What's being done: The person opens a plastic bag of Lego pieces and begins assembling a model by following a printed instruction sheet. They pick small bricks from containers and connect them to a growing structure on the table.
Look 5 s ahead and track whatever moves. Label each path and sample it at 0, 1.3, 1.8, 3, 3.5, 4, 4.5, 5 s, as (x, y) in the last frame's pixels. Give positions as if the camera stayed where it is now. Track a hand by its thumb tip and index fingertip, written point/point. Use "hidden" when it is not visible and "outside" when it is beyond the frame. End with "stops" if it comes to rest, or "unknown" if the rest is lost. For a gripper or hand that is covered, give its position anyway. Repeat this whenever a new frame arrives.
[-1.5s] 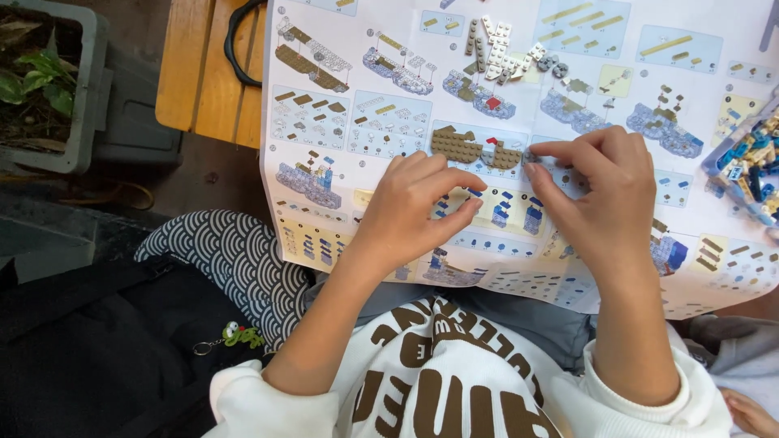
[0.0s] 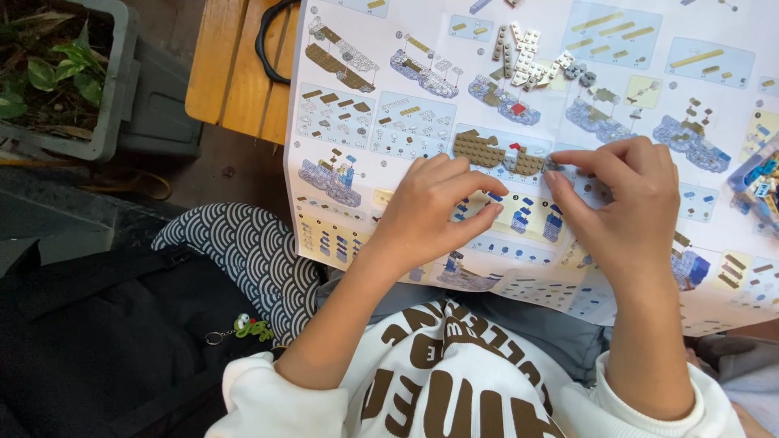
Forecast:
narrow brown Lego strip: (506, 62) (506, 62) (506, 62) (506, 62) (507, 57) (505, 57) (500, 69) (548, 143)
left hand: (497, 205)/(501, 194) (492, 206)/(495, 200) (483, 202)/(479, 204) (496, 209)/(491, 208) stops
right hand: (553, 168)/(557, 155) (522, 147)/(499, 124) (418, 94)/(365, 90) (519, 74)/(520, 46) (513, 73)/(512, 64) (494, 68)/(519, 53) (509, 66)/(523, 64) (570, 143)/(572, 138)

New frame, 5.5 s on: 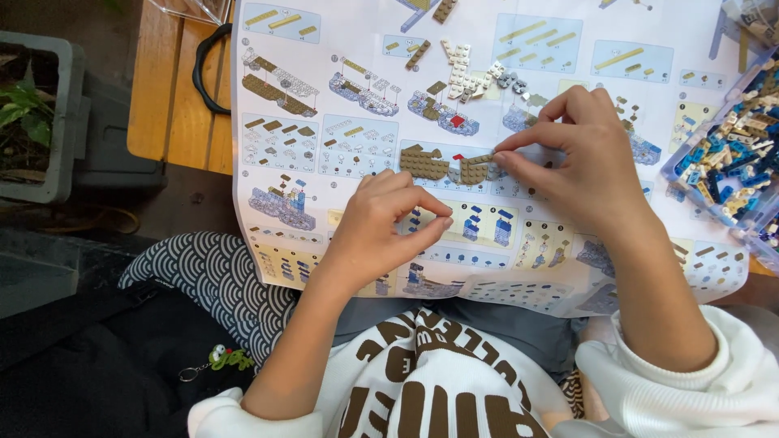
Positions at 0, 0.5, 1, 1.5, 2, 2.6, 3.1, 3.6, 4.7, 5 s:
left hand: (445, 220)/(446, 218) (436, 206)/(439, 191) (438, 195)/(441, 186) (455, 195)/(442, 178) (464, 186)/(438, 172) (419, 183)/(414, 159) (423, 185)/(424, 173) (459, 196)/(466, 182) (440, 190)/(438, 166) (411, 181)/(391, 141)
right hand: (500, 153)/(497, 145) (514, 162)/(506, 145) (505, 177)/(508, 155) (505, 168)/(510, 158) (502, 166)/(508, 157) (449, 178)/(458, 169) (451, 173)/(453, 163) (499, 166)/(501, 156) (493, 167)/(499, 162) (511, 152)/(495, 143)

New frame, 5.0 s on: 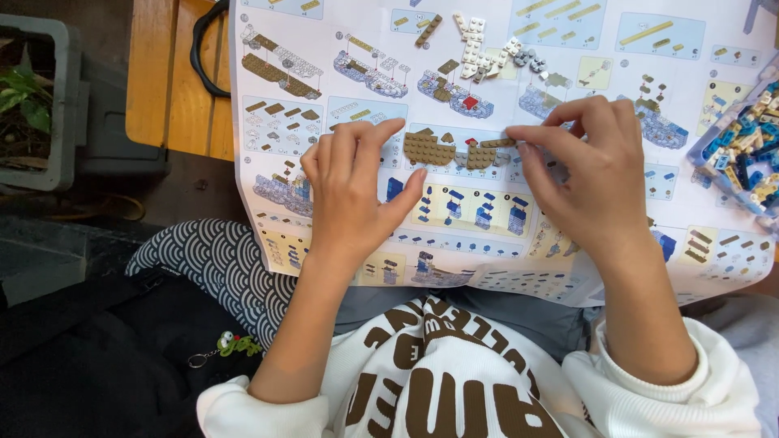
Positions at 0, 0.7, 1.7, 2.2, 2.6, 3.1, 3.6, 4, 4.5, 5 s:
left hand: (421, 168)/(399, 126) (474, 196)/(486, 175) (412, 175)/(406, 138) (400, 202)/(383, 166) (368, 191)/(340, 152) (347, 160)/(303, 110) (347, 158)/(305, 104) stops
right hand: (527, 137)/(510, 128) (516, 143)/(498, 138) (491, 174)/(496, 133) (513, 162)/(523, 112) (533, 146)/(538, 114) (544, 116)/(544, 96) stops

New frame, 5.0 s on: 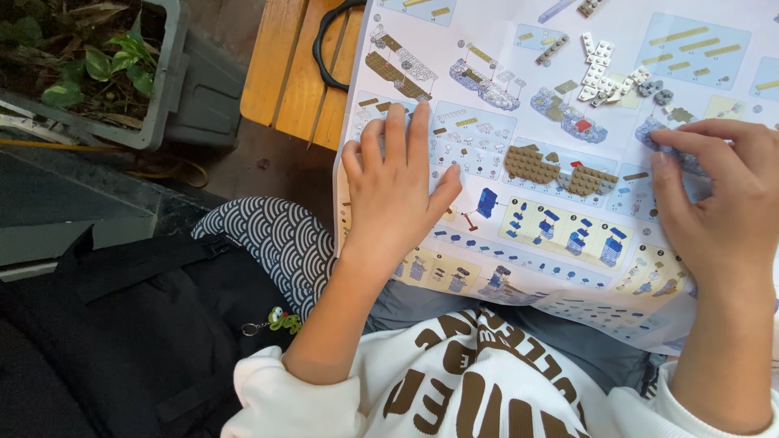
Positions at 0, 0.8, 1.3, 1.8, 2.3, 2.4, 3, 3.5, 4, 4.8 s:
small white Lego piece: (627, 84) (627, 84) (627, 84) (627, 84) (627, 84) (627, 84) (620, 90) (652, 123) (687, 159) (677, 156)
right hand: (665, 148)/(663, 132) (665, 149)/(666, 131) (677, 146)/(668, 136) (661, 124)/(664, 101) (647, 96)/(647, 68) (643, 86)/(641, 61) (629, 89)/(636, 81) (685, 133)/(705, 92) (689, 159)/(706, 156) (678, 156)/(699, 145)

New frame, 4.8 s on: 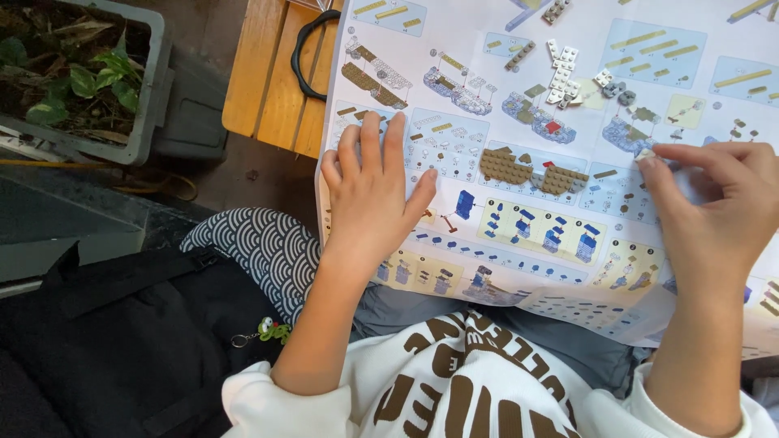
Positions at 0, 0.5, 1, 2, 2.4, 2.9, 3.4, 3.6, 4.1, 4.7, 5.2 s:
small white Lego piece: (644, 155) (644, 152) (644, 151) (645, 154) (648, 155) (595, 182) (586, 179) stops
left hand: (429, 171)/(399, 119) (429, 170)/(399, 118) (430, 169)/(398, 116) (431, 169)/(400, 113) (433, 170)/(403, 112) (435, 169)/(399, 116) (441, 173)/(412, 118) (476, 190)/(471, 145) (533, 212)/(564, 200) (533, 212)/(562, 195) (534, 212)/(560, 195)
right hand: (645, 155)/(663, 144) (644, 153)/(662, 140) (645, 151)/(661, 141) (654, 154)/(661, 143) (663, 152)/(665, 140) (609, 179)/(608, 174) (598, 175)/(600, 168) stops

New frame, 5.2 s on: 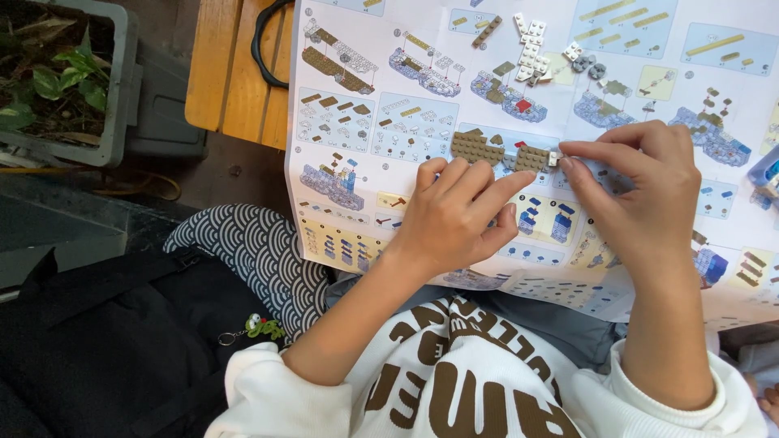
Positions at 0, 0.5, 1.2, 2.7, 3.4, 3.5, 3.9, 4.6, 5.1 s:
left hand: (504, 195)/(528, 176) (505, 197)/(527, 177) (507, 192)/(529, 171) (519, 181)/(539, 161) (523, 175)/(541, 160) (526, 172)/(547, 157) (535, 173)/(551, 157) (542, 176)/(549, 160) (541, 180)/(562, 158)
right hand: (569, 154)/(566, 145) (566, 154)/(566, 145) (584, 147)/(580, 142) (569, 158)/(570, 148) (573, 154)/(571, 144) (579, 152)/(575, 144) (567, 168)/(577, 151) (572, 154)/(576, 147) (581, 152)/(578, 146)

